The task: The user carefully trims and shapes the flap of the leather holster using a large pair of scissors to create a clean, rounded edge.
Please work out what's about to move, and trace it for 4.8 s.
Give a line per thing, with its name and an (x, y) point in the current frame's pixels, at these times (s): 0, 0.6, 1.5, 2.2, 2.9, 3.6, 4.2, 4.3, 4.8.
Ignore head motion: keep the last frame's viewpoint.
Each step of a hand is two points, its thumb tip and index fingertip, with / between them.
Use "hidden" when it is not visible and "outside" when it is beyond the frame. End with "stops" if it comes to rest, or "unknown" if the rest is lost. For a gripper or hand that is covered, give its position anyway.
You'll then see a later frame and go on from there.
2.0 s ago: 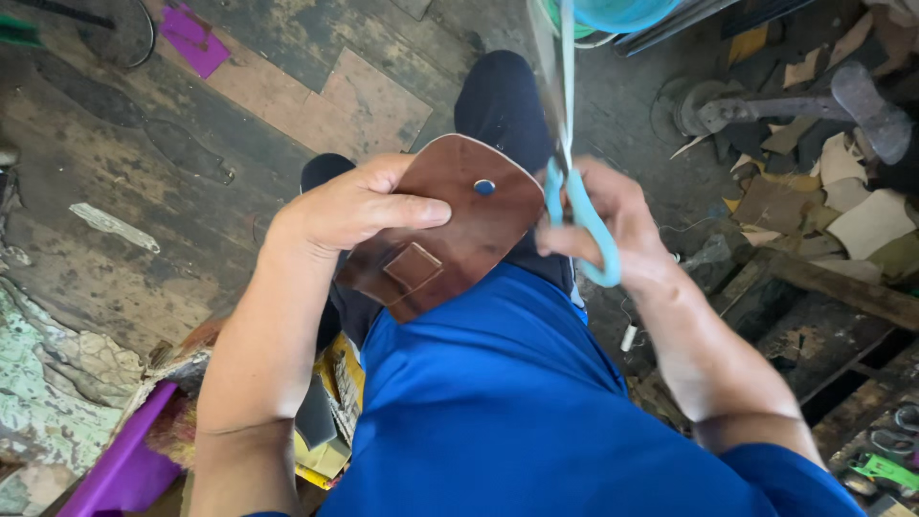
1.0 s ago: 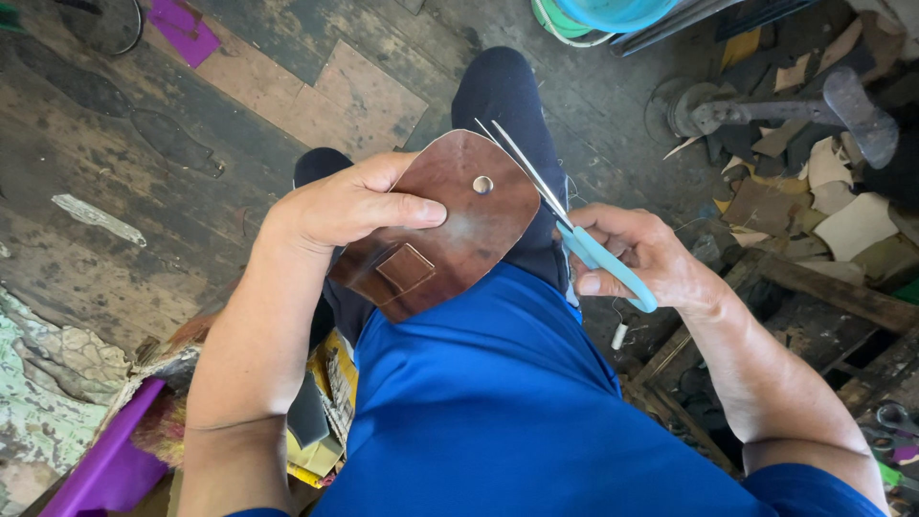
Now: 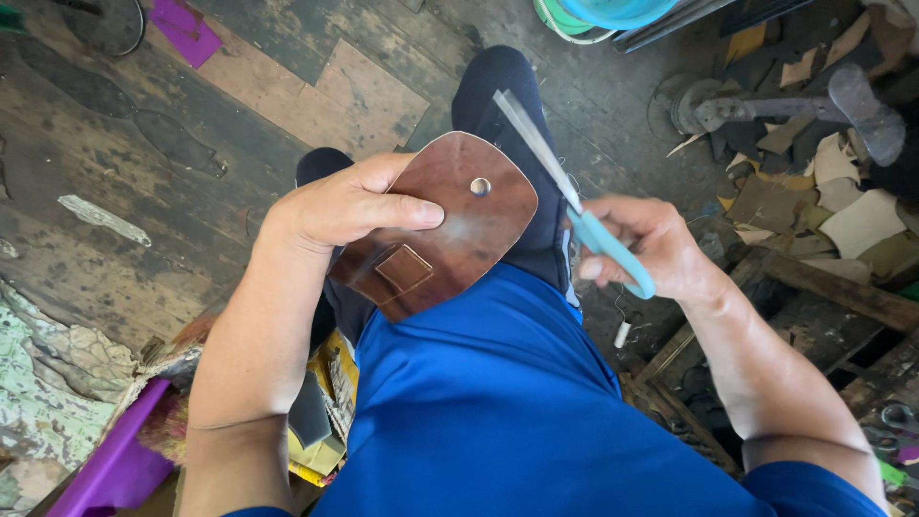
brown leather holster: (432, 234) (475, 179) (306, 105) (377, 53) (443, 41) (451, 39) (452, 33) stops
large scissors with light blue handles: (572, 201) (543, 111) (638, 98) (665, 116) (602, 150) (610, 133) stops
left hand: (438, 220)/(461, 205) (452, 144)/(459, 82) (346, 121)/(479, 51) (475, 102)/(438, 42) (529, 123)/(504, 54) (533, 120)/(515, 49) (533, 109)/(526, 51) (541, 104)/(528, 36) (535, 101)/(528, 36)
right hand: (580, 276)/(562, 231) (489, 203)/(512, 140) (468, 161)/(548, 102) (525, 190)/(593, 123) (553, 260)/(552, 171) (556, 236)/(566, 161) (567, 229)/(574, 157) (566, 227)/(573, 155) (568, 221)/(574, 157)

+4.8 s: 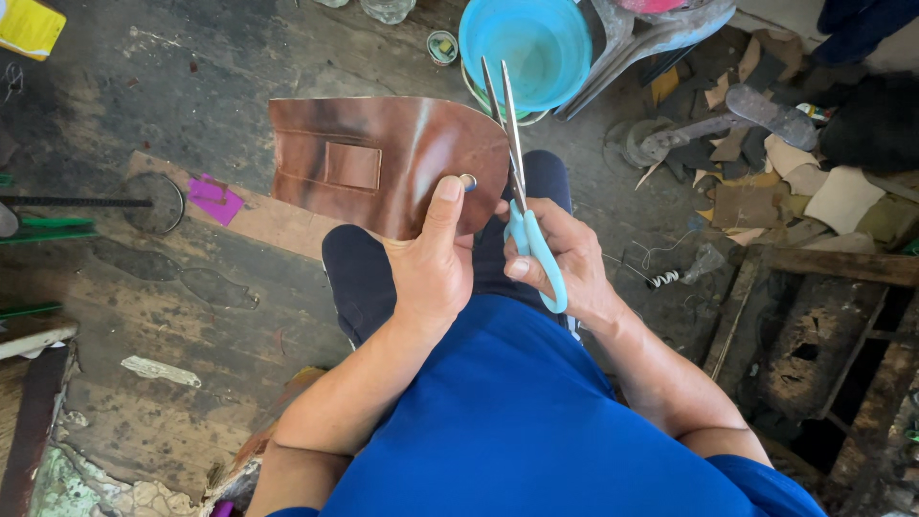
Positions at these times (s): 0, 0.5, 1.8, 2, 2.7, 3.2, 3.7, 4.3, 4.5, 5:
brown leather holster: (388, 162) (388, 160) (408, 167) (406, 165) (397, 168) (401, 167) (406, 162) (407, 161) (407, 159) (414, 155)
large scissors with light blue handles: (518, 192) (519, 193) (532, 221) (530, 220) (527, 220) (532, 225) (537, 228) (535, 225) (535, 226) (542, 237)
left hand: (455, 189)/(437, 154) (452, 187)/(439, 158) (468, 207)/(451, 175) (468, 204)/(453, 173) (460, 207)/(450, 179) (463, 206)/(456, 186) (474, 204)/(470, 184) (476, 206)/(462, 182) (475, 203)/(464, 184) (479, 205)/(471, 187)
right hand: (505, 260)/(500, 217) (507, 266)/(502, 225) (520, 294)/(505, 251) (519, 291)/(507, 248) (521, 293)/(510, 248) (525, 294)/(514, 246) (533, 303)/(514, 255) (535, 296)/(519, 252) (534, 298)/(520, 250) (548, 307)/(524, 264)

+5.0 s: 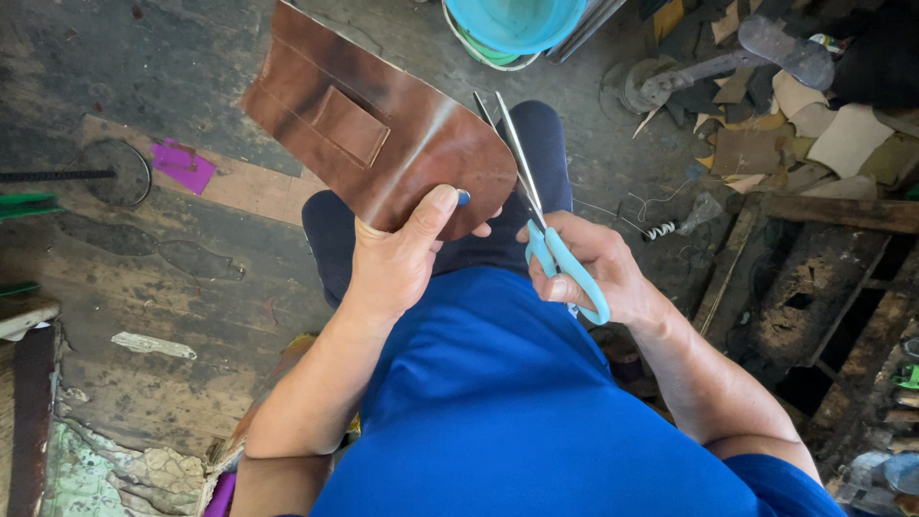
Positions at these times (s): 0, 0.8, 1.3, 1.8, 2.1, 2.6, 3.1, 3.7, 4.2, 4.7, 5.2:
brown leather holster: (379, 125) (385, 128) (392, 129) (398, 128) (395, 127) (407, 137) (409, 138) (410, 136) (413, 136) stops
large scissors with light blue handles: (534, 211) (539, 212) (547, 214) (548, 217) (547, 214) (549, 223) (549, 225) (548, 223) (553, 223) stops
left hand: (460, 182)/(449, 162) (474, 188)/(469, 173) (478, 192)/(477, 177) (485, 197)/(482, 185) (482, 200)/(476, 184) (479, 214)/(481, 185) (480, 222)/(482, 194) (479, 222)/(478, 190) (483, 219)/(482, 188) stops
right hand: (542, 290)/(515, 241) (542, 290)/(521, 238) (548, 296)/(533, 248) (552, 296)/(531, 249) (550, 296)/(532, 251) (559, 302)/(530, 256) (558, 298)/(533, 252) (557, 299)/(533, 251) (559, 299)/(541, 251) stops

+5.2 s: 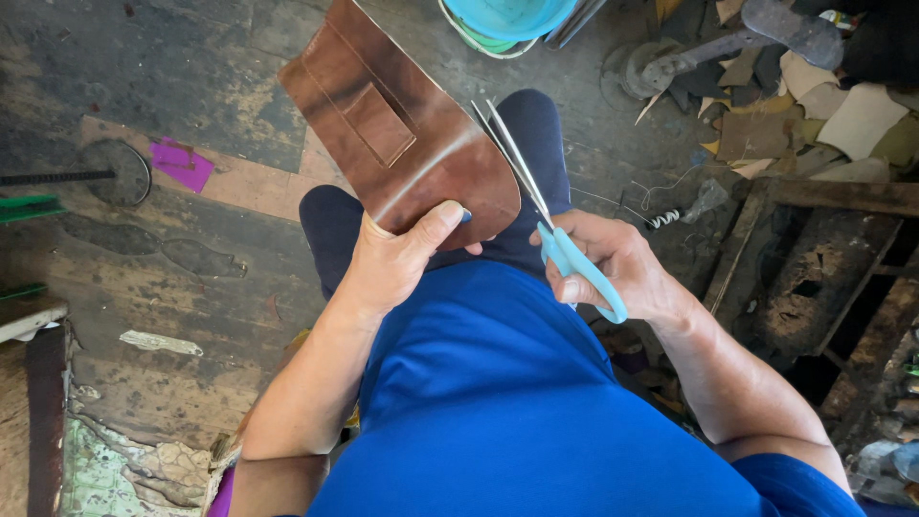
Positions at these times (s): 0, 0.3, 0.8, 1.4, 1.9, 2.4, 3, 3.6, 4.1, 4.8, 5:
brown leather holster: (398, 128) (400, 129) (399, 132) (422, 170) (399, 201) (378, 213) (345, 153) (333, 143) (340, 143) stops
large scissors with light blue handles: (544, 215) (542, 218) (542, 218) (559, 133) (444, 98) (472, 136) (527, 149) (497, 215) (502, 216) stops
left hand: (470, 212)/(469, 181) (476, 213)/(472, 182) (474, 217)/(469, 186) (458, 220)/(458, 200) (419, 224)/(442, 186) (320, 209)/(426, 159) (396, 201)/(352, 149) (387, 176)/(337, 127) (397, 175)/(336, 125) (404, 178)/(340, 120) (406, 178)/(342, 120)
right hand: (551, 292)/(529, 250) (549, 294)/(528, 249) (544, 298)/(528, 252) (501, 218)/(526, 152) (435, 183)/(427, 123) (422, 230)/(433, 149) (487, 239)/(495, 179) (500, 293)/(478, 248) (502, 284)/(480, 237) (509, 288)/(493, 239) (510, 290)/(495, 240)

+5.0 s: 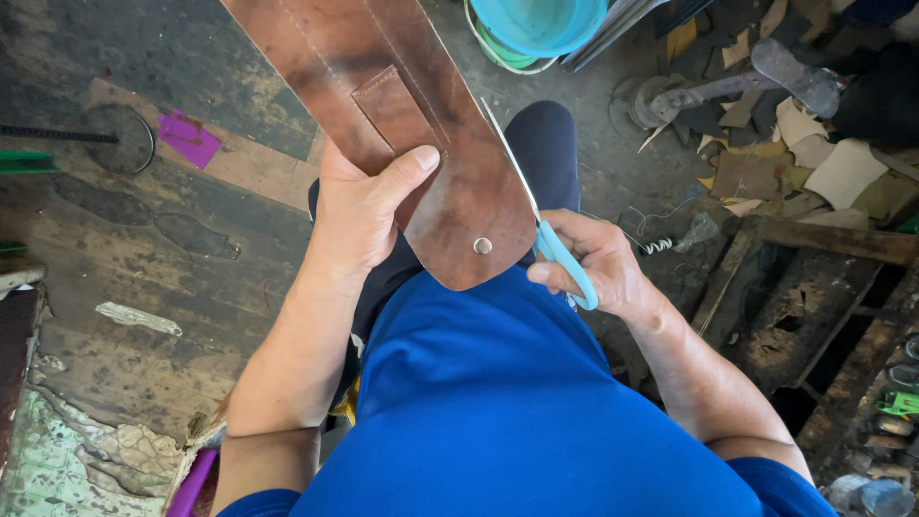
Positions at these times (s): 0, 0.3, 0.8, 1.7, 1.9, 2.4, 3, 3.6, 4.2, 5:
brown leather holster: (396, 112) (398, 110) (407, 121) (427, 129) (428, 130) (430, 128) (431, 128) (429, 126) (432, 125) (442, 129)
left hand: (448, 153)/(395, 89) (446, 150)/(398, 89) (454, 159)/(419, 118) (478, 171)/(429, 111) (478, 173)/(428, 112) (480, 170)/(430, 108) (483, 171)/(433, 111) (482, 166)/(437, 112) (481, 166)/(438, 110) (492, 172)/(453, 118)
right hand: (529, 279)/(519, 229) (529, 275)/(520, 232) (526, 259)/(513, 213) (528, 261)/(511, 205) (529, 271)/(513, 213) (524, 267)/(513, 213) (524, 271)/(516, 223) (523, 270)/(517, 222) (522, 265)/(522, 220) (531, 260)/(516, 211)

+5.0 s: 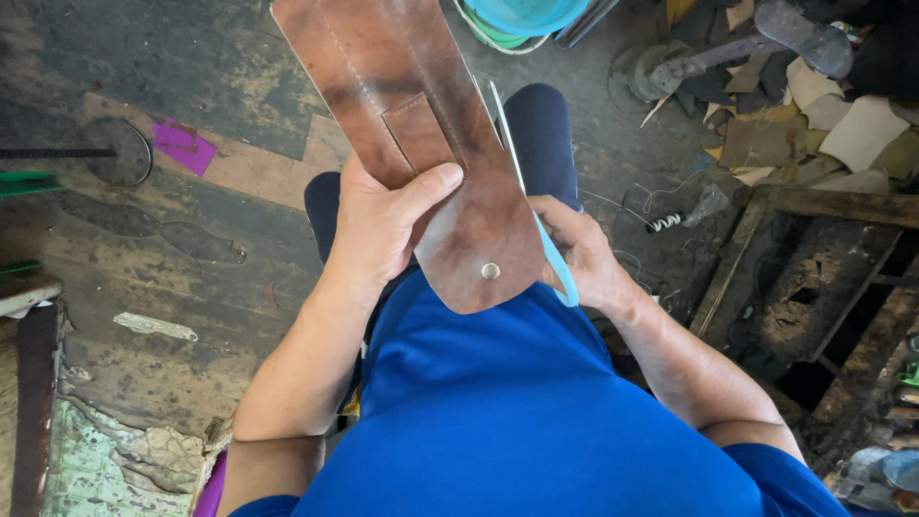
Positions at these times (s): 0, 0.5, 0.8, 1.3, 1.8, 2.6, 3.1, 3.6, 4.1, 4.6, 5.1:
brown leather holster: (416, 132) (422, 137) (421, 136) (424, 136) (425, 136) (431, 137) (446, 153) stops
large scissors with light blue handles: (526, 197) (526, 199) (525, 197) (527, 194) (527, 194) (528, 185) (530, 177) stops
left hand: (472, 173)/(427, 119) (477, 178)/(427, 122) (477, 178)/(428, 119) (479, 177)/(431, 120) (478, 178)/(433, 124) (480, 173)/(443, 127) (495, 187)/(459, 145) (499, 184)/(463, 141) (505, 188)/(469, 144) (491, 191)/(461, 153) (496, 191)/(467, 152)
right hand: (518, 261)/(502, 209) (527, 267)/(507, 210) (534, 262)/(518, 213) (518, 252)/(506, 204) (529, 262)/(515, 213) (515, 241)/(506, 206) (522, 230)/(508, 188) (528, 229)/(517, 196) (522, 229)/(519, 199) (526, 229)/(517, 199) (519, 231)/(510, 194)

